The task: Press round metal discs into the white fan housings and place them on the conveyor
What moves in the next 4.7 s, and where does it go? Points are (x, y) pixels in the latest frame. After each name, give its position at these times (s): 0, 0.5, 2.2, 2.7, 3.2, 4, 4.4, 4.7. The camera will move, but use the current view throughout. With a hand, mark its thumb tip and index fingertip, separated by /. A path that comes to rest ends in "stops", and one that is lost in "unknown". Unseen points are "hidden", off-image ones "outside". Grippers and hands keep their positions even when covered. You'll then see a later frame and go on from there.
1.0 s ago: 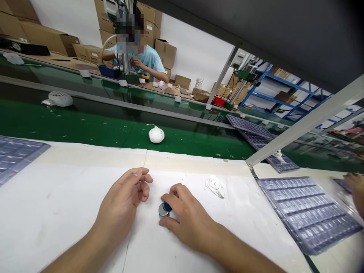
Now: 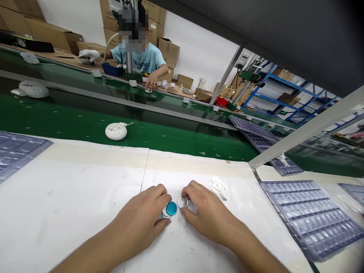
white fan housing: hidden hidden (306, 182) (306, 182) (257, 183) (149, 184) (154, 188) (160, 195)
round blue metal disc: (183, 202) (174, 211) (175, 211) (175, 211) (175, 211) (174, 212) (185, 193) (171, 210)
left hand: (163, 218)/(170, 212) (159, 216)/(164, 217) (153, 212)/(163, 203) unknown
right hand: (187, 208)/(185, 204) (177, 219)/(175, 218) (190, 210)/(182, 196) (336, 175)/(347, 175) unknown

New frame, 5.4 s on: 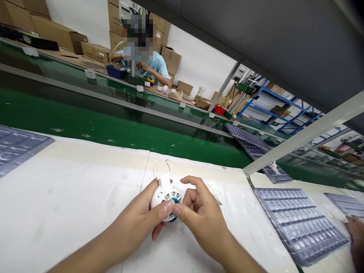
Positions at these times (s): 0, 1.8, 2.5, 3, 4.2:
white fan housing: (166, 201) (40, 79) stops
white fan housing: hidden (285, 187) (157, 185) (166, 194) (177, 215)
round blue metal disc: (172, 208) (33, 74) stops
round blue metal disc: (173, 214) (173, 214) (173, 210) (184, 202) (169, 228)
left hand: (175, 195)/(174, 196) (158, 180)/(166, 195) (152, 170)/(164, 172) (162, 179)/(170, 177) (180, 216)/(177, 205)
right hand: (171, 207)/(176, 185) (271, 178)/(285, 176) (172, 215)/(168, 213) (188, 202)/(184, 195) (182, 230)/(165, 194)

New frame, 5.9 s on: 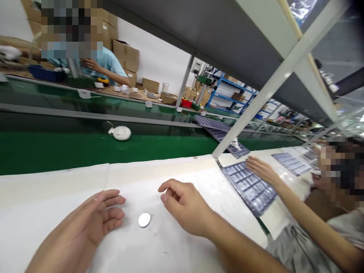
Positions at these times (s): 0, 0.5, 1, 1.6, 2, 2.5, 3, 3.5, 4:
white fan housing: hidden (257, 162) (214, 168) (106, 204) (110, 209) (119, 212) (123, 217) (124, 221) (129, 235)
round blue metal disc: (144, 220) (144, 220) (144, 220) (150, 225) (147, 216) (153, 196) (130, 222) (136, 220) (127, 252)
right hand: (164, 196)/(159, 195) (251, 159)/(255, 157) (204, 170)/(220, 155) (146, 231)/(145, 231) (151, 223)/(146, 223) (155, 200)/(148, 190) (143, 217)/(127, 216) (142, 217)/(138, 210) (125, 256)/(121, 215)

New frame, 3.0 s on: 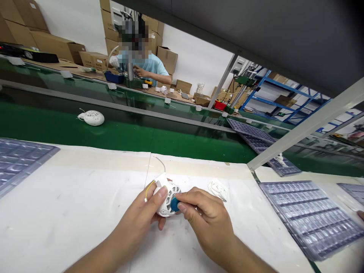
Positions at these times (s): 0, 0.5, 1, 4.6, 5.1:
white fan housing: (168, 199) (168, 202) (176, 215) hidden hidden
round blue metal disc: (176, 204) (178, 204) (177, 229) hidden hidden
left hand: (169, 185)/(173, 199) (176, 198)/(175, 188) (178, 217)/(179, 207) unknown
right hand: (183, 204)/(173, 199) (180, 204)/(178, 196) (179, 231)/(167, 195) (305, 181)/(310, 179) (296, 168)/(304, 167)

